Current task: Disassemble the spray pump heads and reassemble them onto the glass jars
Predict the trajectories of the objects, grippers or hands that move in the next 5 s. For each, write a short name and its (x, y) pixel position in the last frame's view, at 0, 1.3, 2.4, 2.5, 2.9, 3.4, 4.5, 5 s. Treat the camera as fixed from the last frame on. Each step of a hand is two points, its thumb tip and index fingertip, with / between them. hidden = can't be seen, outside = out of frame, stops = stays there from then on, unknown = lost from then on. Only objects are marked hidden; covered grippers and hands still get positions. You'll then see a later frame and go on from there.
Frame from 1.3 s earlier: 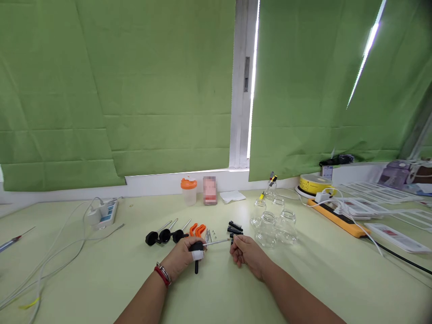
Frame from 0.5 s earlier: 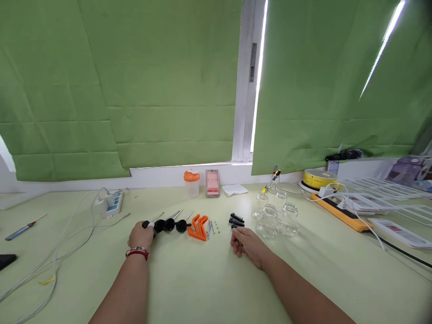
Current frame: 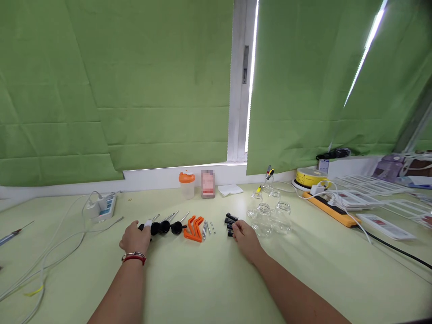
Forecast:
black spray nozzle: (231, 234) (232, 237) (206, 249) (206, 249) (206, 249) (206, 245) (208, 247) (211, 246)
left hand: (148, 221)/(139, 221) (223, 278)/(227, 244) (208, 242)/(208, 245) (208, 243)/(208, 246) (208, 246)/(208, 247) (210, 248)/(209, 247) (214, 254)/(212, 253) (217, 254)/(213, 254)
right hand: (234, 225)/(233, 231) (235, 241)/(231, 238) (238, 233)/(230, 234) (238, 233)/(229, 233) (234, 235)/(229, 236) unknown

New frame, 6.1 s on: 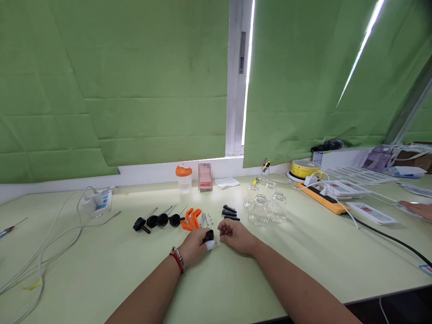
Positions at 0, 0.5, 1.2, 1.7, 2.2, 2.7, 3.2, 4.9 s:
left hand: (215, 243)/(209, 245) (215, 243)/(209, 245) (215, 243)/(209, 244) (215, 244)/(212, 244) (216, 246)/(218, 243) (216, 245)/(215, 245) (216, 244)/(212, 245) (214, 244)/(216, 242)
right hand: (223, 239)/(219, 231) (223, 238)/(223, 234) (221, 244)/(217, 246) (219, 228)/(216, 231) (215, 232)/(214, 237) (217, 231)/(215, 236) (221, 237)/(223, 230) (214, 239)/(207, 237)

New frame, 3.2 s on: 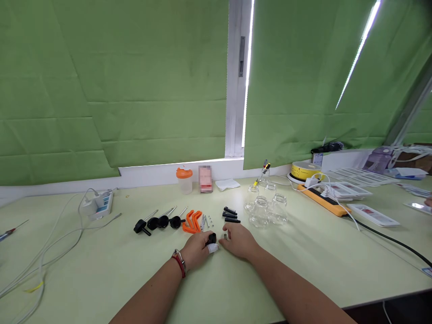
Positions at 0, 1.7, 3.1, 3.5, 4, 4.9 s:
black spray nozzle: (211, 239) (210, 239) (172, 251) (165, 251) (163, 251) (164, 247)
black spray nozzle: (232, 221) (232, 221) (232, 220) (230, 221) (228, 224) (213, 246)
left hand: (217, 246)/(212, 248) (215, 246)/(217, 244) (181, 243)/(177, 239) (175, 240)/(174, 241) (176, 230)/(174, 234) (208, 249)/(214, 250)
right hand: (222, 239)/(224, 232) (215, 242)/(208, 239) (240, 224)/(234, 221) (239, 225)/(234, 224) (237, 228)/(231, 226) (238, 216)/(232, 216)

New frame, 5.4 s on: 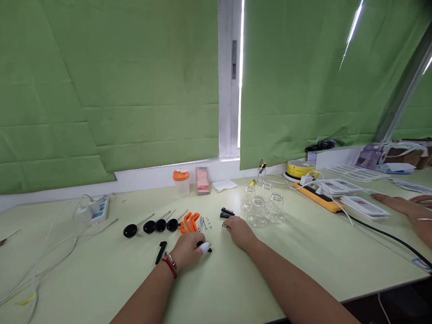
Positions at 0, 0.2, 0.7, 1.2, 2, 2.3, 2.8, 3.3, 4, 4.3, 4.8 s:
black spray nozzle: (205, 247) (202, 249) (200, 245) (199, 242) (203, 244) (203, 245) (205, 237) (207, 235) (209, 239) (214, 243) (214, 238)
small metal spring: (225, 226) (220, 231) (220, 234) (220, 234) hidden hidden hidden hidden hidden hidden hidden
left hand: (207, 244)/(203, 250) (205, 245)/(201, 249) (208, 250)/(202, 247) (208, 251)/(204, 246) (208, 250)/(208, 247) (208, 252)/(208, 248) (208, 237)/(206, 236) (208, 230)/(208, 236) (212, 234)/(211, 241) (214, 250)/(213, 248) (213, 255)/(212, 245)
right hand: (229, 227)/(223, 230) (223, 236)/(217, 233) (227, 222)/(224, 224) (247, 202)/(243, 204) (218, 233)/(212, 238) (218, 232)/(212, 237) (217, 243)/(210, 234) (213, 237)/(212, 231) (210, 243)/(207, 238) (213, 238)/(212, 239) (216, 236)/(211, 234)

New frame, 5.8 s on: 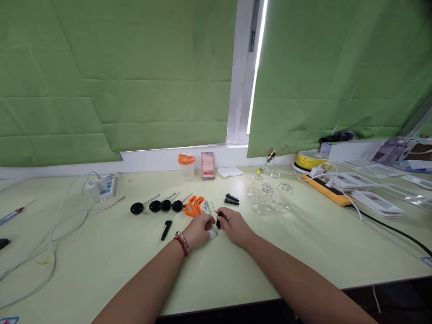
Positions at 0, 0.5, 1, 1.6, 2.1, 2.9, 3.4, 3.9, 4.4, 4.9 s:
black spray nozzle: (219, 221) (217, 214) (199, 213) (206, 222) (212, 222) (213, 223) (213, 222) (213, 223) (211, 224) (198, 232)
left hand: (215, 234)/(216, 226) (217, 218)/(217, 222) (204, 211)/(202, 211) (214, 226)/(209, 225) (219, 228)/(214, 227) (219, 228)/(214, 227) (218, 228)/(215, 226) (219, 229)/(217, 228) (219, 226)/(217, 225) (206, 224)/(201, 224)
right hand: (220, 217)/(216, 216) (219, 217)/(220, 214) (219, 222)/(216, 222) (220, 225)/(216, 228) (220, 216)/(217, 218) (223, 219)/(219, 216) (224, 215)/(216, 207) (220, 217)/(216, 211) (218, 223)/(213, 223) (227, 214)/(221, 211)

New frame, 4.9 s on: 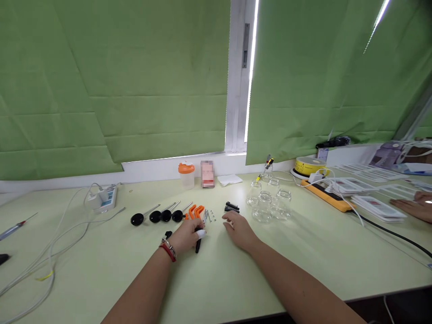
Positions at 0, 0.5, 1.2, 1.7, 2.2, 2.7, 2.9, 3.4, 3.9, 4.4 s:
black spray nozzle: (198, 242) (186, 241) (177, 244) (181, 239) (180, 242) (173, 247) (170, 247) (172, 240) stops
black spray nozzle: (232, 210) (230, 210) (229, 218) (229, 218) (229, 218) (229, 219) (229, 218) (218, 221) (214, 227) (219, 233)
left hand: (207, 234)/(202, 234) (192, 230)/(187, 235) (180, 231)/(181, 235) (180, 228)/(183, 233) (180, 231)/(184, 232) (178, 231)/(181, 234) (178, 231)/(181, 234) (205, 225)/(205, 211) (214, 230)/(218, 227) (214, 237)/(224, 233)
right hand: (227, 223)/(222, 220) (237, 219)/(231, 214) (234, 221)/(231, 220) (234, 221)/(231, 220) (234, 222)/(231, 220) (234, 222)/(230, 219) (234, 222)/(230, 219) (225, 226)/(221, 224) (218, 237)/(215, 232) (220, 235)/(216, 232)

